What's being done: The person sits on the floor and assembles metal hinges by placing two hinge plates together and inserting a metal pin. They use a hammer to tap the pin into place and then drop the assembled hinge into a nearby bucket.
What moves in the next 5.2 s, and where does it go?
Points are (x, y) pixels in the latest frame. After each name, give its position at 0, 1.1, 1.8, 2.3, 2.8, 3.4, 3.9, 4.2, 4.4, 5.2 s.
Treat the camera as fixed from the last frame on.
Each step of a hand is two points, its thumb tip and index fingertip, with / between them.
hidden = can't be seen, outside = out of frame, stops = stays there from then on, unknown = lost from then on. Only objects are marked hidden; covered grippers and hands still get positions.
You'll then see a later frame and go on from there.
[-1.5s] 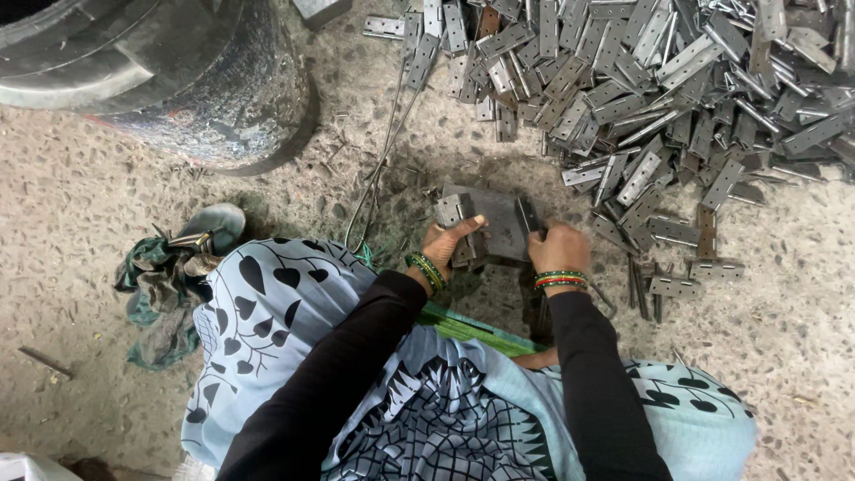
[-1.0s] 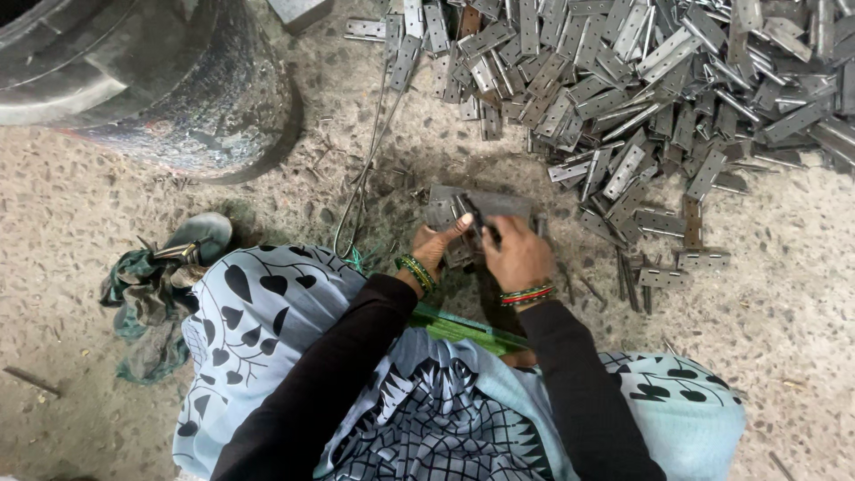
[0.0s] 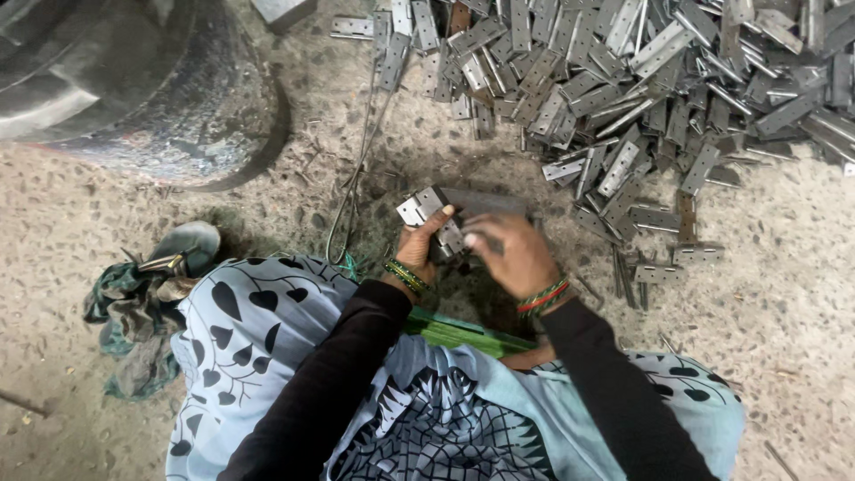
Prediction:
steel hinge: (594, 226) (536, 189) (480, 217) (473, 218) hidden hidden hidden hidden hidden hidden
steel hinge: (619, 168) (619, 168) (619, 168) (619, 168) (619, 168) (610, 188) (603, 152) (486, 220) (489, 220) (449, 236)
right hand: (472, 243)/(472, 232) (547, 199)/(540, 198) (491, 230)/(499, 237) (495, 221)/(497, 218) (451, 270)/(450, 244) (598, 194)/(641, 191) (608, 179)/(625, 151) (501, 241)/(507, 207) (498, 242)/(512, 216) (456, 247)/(476, 218)

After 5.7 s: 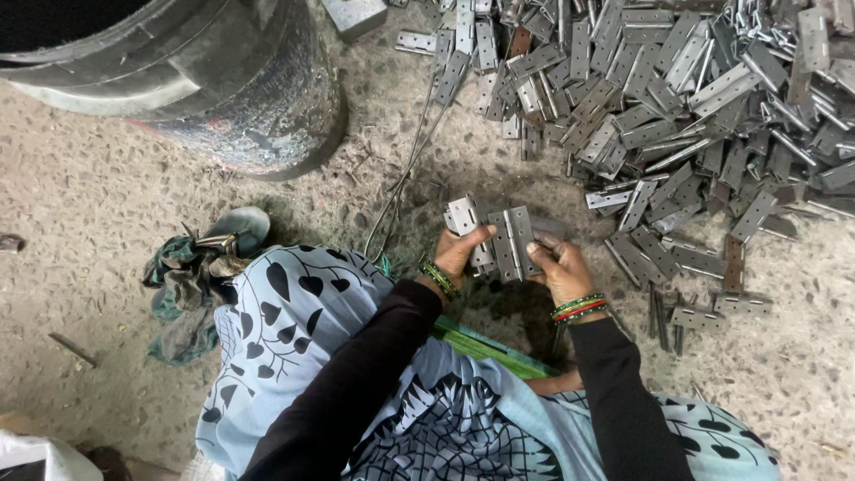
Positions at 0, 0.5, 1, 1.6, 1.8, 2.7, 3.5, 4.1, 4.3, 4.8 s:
stack of metal hinges: (468, 230) (476, 227) (511, 227) (514, 226) (508, 228) (509, 231) (509, 231) (476, 207) (434, 166) outside
small metal hammer: (619, 251) (619, 251) (560, 307) (637, 194) (653, 223) (495, 252) (510, 240) (571, 255) (568, 267) (573, 267)
steel hinge: (513, 243) (489, 234) hidden hidden hidden hidden hidden hidden hidden hidden
left hand: (494, 234)/(490, 226) (496, 233)/(490, 223) (517, 256)/(518, 209) (519, 252)/(519, 213) (517, 254)/(517, 214) (521, 256)/(518, 215) (517, 255)/(513, 214) (485, 206)/(485, 196) (425, 178)/(427, 153) outside
right hand: (532, 248)/(527, 238) (501, 261)/(503, 234) (545, 267)/(565, 259) (639, 252)/(640, 239) (644, 268)/(700, 228) (529, 277)/(528, 244) (537, 271)/(538, 240) (569, 269)/(585, 274) (561, 282)/(575, 286) (626, 221)/(654, 209)

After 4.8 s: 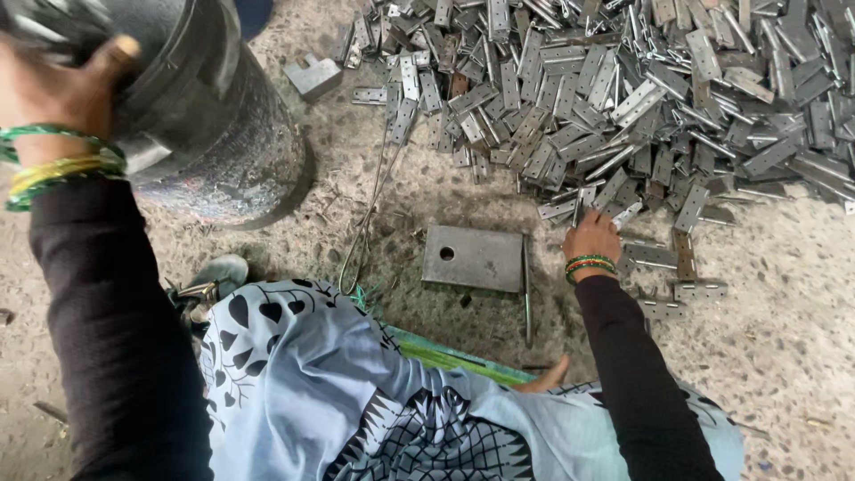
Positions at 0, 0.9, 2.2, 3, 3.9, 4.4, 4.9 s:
steel hinge: (584, 207) (533, 212) (474, 246) (449, 242) (440, 253) (433, 243) hidden
steel hinge: hidden hidden hidden (561, 227) (467, 248) (468, 247) hidden
left hand: (137, 61)/(58, 28) (463, 261)/(461, 248) (455, 241)/(464, 241) (446, 229)/(463, 228) (461, 249)/(458, 250) (451, 244)/(444, 243) (451, 238)/(454, 233)
right hand: (567, 229)/(588, 215) (525, 223)/(523, 219) (496, 243)/(481, 251) (574, 220)/(561, 233) (479, 264)/(486, 274) (484, 246)/(483, 248) (587, 241)/(613, 225)

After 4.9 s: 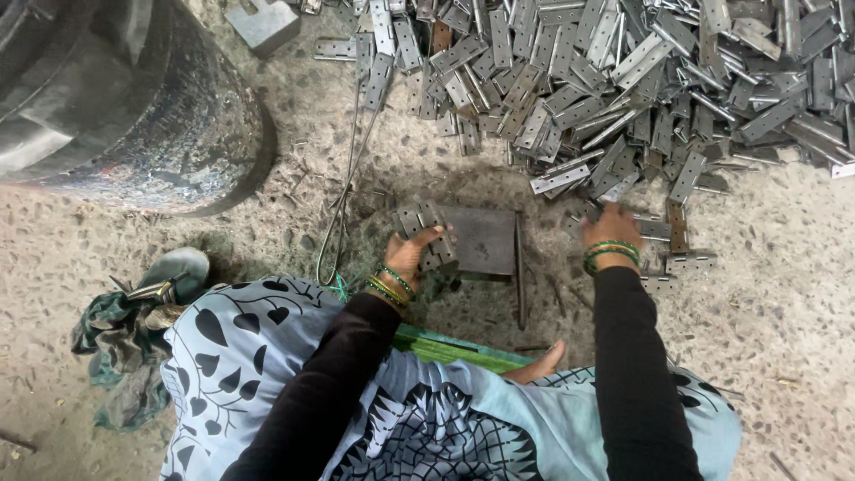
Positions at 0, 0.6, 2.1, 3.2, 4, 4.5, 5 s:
steel hinge: (588, 227) (561, 185) hidden hidden hidden hidden hidden
steel hinge: hidden hidden (567, 237) (555, 178) (453, 226) (451, 228) (499, 197)
right hand: (581, 220)/(609, 201) (566, 210)/(566, 203) (564, 254)/(597, 243) (551, 217)/(557, 197) (465, 246)/(488, 230) (465, 254)/(483, 239) (510, 244)/(507, 222)

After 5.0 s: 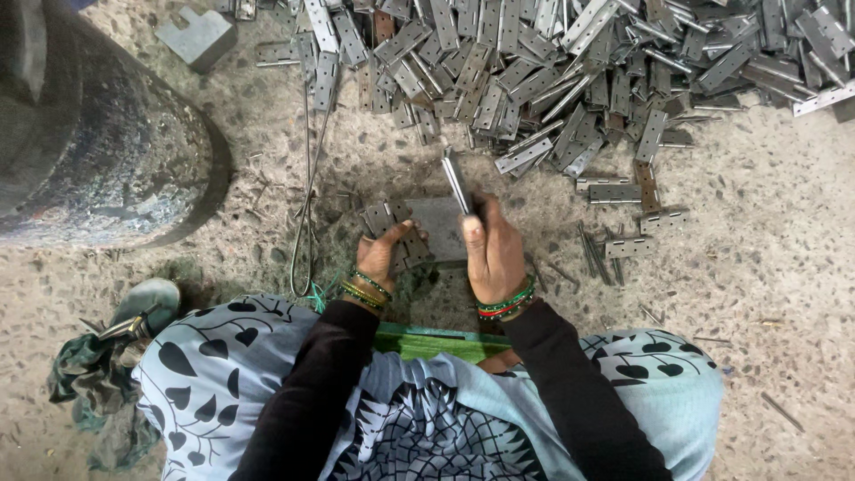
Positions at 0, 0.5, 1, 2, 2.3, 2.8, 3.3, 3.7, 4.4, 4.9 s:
stack of metal hinges: (395, 234) (387, 232) (382, 228) (378, 231) (388, 234) (387, 231) (390, 236) (400, 230) (390, 229) (392, 231)
steel hinge: (457, 186) (444, 199) (410, 227) hidden hidden hidden hidden hidden hidden hidden
steel hinge: (615, 194) (615, 194) (615, 194) (615, 194) (615, 194) (610, 196) (466, 218) (413, 213) hidden hidden
steel hinge: hidden hidden hidden hidden hidden hidden (594, 182) (594, 182) (547, 177) (476, 210)
left hand: (409, 227)/(408, 221) (410, 232)/(407, 227) (411, 228)/(403, 226) (389, 220)/(404, 215) (399, 227)/(397, 217) stops
right hand: (474, 232)/(472, 209) (461, 225)/(470, 234) (427, 247)/(441, 234) (396, 283)/(401, 232) (531, 195)/(541, 188) (586, 210)/(608, 197) (473, 228)/(480, 214) (507, 180)/(521, 169) (554, 180)/(559, 186) (494, 213)/(486, 219)

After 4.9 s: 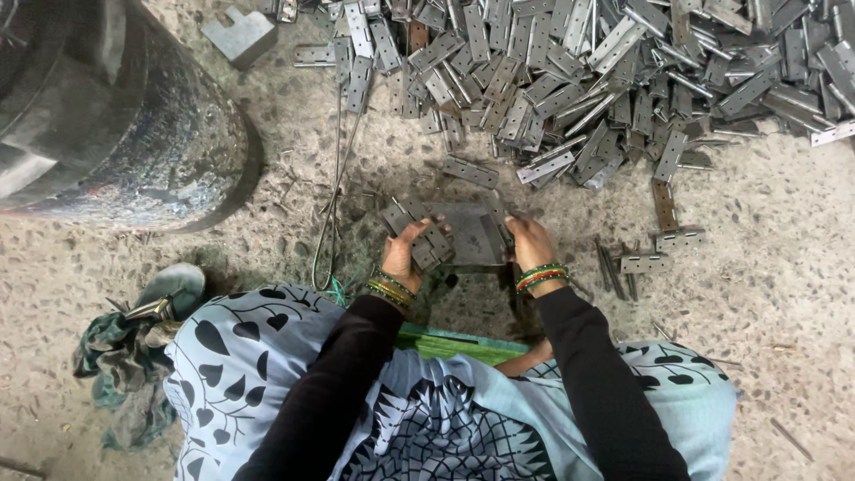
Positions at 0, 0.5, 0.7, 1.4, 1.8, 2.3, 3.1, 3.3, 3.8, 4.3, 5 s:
stack of metal hinges: (417, 234) (405, 230) (400, 228) (385, 223) (392, 224) (401, 231) (395, 233) (410, 226) (422, 227) (419, 222) (410, 232)
steel hinge: (500, 220) (316, 252) outside hidden hidden hidden hidden hidden hidden hidden hidden
steel hinge: (469, 171) (469, 171) (469, 171) (469, 171) (467, 165) (490, 194) hidden hidden hidden hidden hidden
steel hinge: (643, 263) (643, 263) (643, 263) (643, 263) (643, 263) (643, 263) (643, 263) (643, 263) (633, 262) (540, 206) (447, 218)
left hand: (423, 225)/(428, 220) (417, 202)/(413, 187) (394, 230)/(394, 219) (397, 213)/(404, 215) (405, 219)/(414, 214) (417, 223)/(425, 224) (418, 216)/(426, 235) (424, 222)/(425, 221) (432, 228)/(430, 221) (406, 214)/(421, 206) (424, 217)/(425, 210)
right hand: (515, 226)/(506, 231) (308, 220)/(322, 190) (8, 454)/(25, 378) (475, 165)/(480, 158) (470, 179)/(477, 159) (485, 217)/(495, 218) (406, 275)/(412, 243) (472, 256)/(475, 241) (631, 278)/(632, 246) (529, 210)/(532, 190) (462, 232)/(479, 232)

